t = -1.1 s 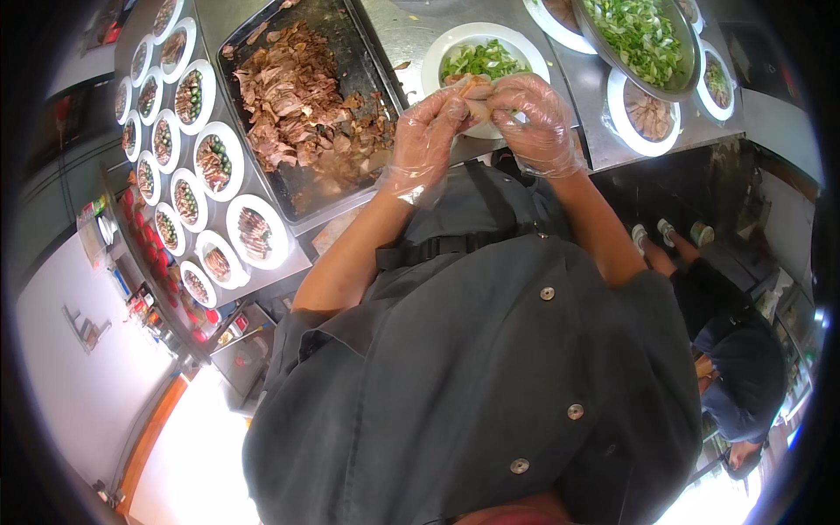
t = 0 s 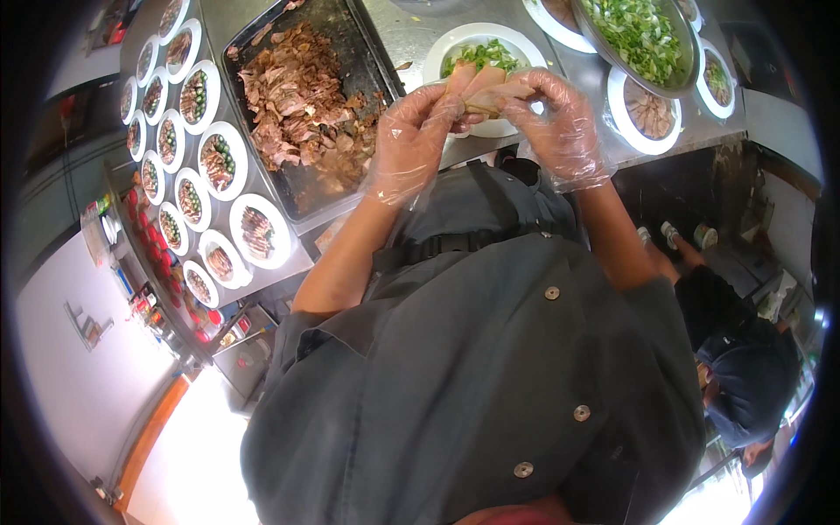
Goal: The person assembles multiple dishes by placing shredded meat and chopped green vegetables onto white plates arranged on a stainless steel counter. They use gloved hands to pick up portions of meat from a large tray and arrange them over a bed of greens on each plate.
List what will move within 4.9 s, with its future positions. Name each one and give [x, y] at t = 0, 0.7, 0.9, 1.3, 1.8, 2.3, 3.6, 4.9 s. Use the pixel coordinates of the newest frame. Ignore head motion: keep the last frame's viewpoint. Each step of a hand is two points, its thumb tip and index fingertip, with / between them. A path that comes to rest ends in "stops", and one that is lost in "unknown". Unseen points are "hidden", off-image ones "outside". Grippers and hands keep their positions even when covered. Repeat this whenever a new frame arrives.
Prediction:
fanned pale meat slices: [483, 89] [492, 95] [495, 103] [499, 128] [497, 104] [492, 98] [492, 95] [484, 95]
left hand: [456, 97]/[466, 89] [477, 115]/[478, 97] [483, 121]/[485, 101] [487, 143]/[485, 125] [469, 129]/[451, 126] [449, 87]/[429, 79] [429, 138]/[428, 133] [390, 149]/[389, 144]
right hand: [496, 103]/[501, 89] [507, 111]/[503, 104] [505, 115]/[500, 109] [504, 133]/[501, 123] [503, 104]/[506, 97] [496, 98]/[501, 93] [508, 96]/[518, 91] [493, 111]/[488, 98]

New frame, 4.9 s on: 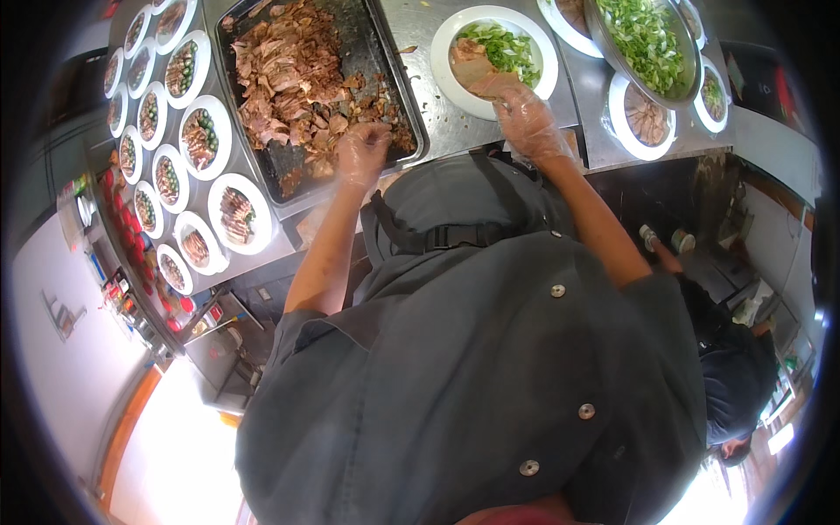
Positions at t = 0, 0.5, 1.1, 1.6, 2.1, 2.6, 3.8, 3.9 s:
bunch of browned meat slices: hidden hidden hidden [290, 71] [290, 71] [296, 75] [307, 67] [306, 65]
left hand: [385, 134]/[383, 129] [380, 139]/[380, 134] [348, 136]/[337, 126] [332, 95]/[322, 64] [311, 112]/[307, 106] [336, 96]/[317, 83] [323, 95]/[307, 63] [323, 93]/[306, 63]
right hand: [497, 103]/[494, 90] [487, 95]/[480, 82] [471, 78]/[461, 53] [484, 115]/[479, 103] [491, 115]/[489, 106] [483, 108]/[479, 102] [334, 74]/[339, 40] [335, 73]/[341, 38]

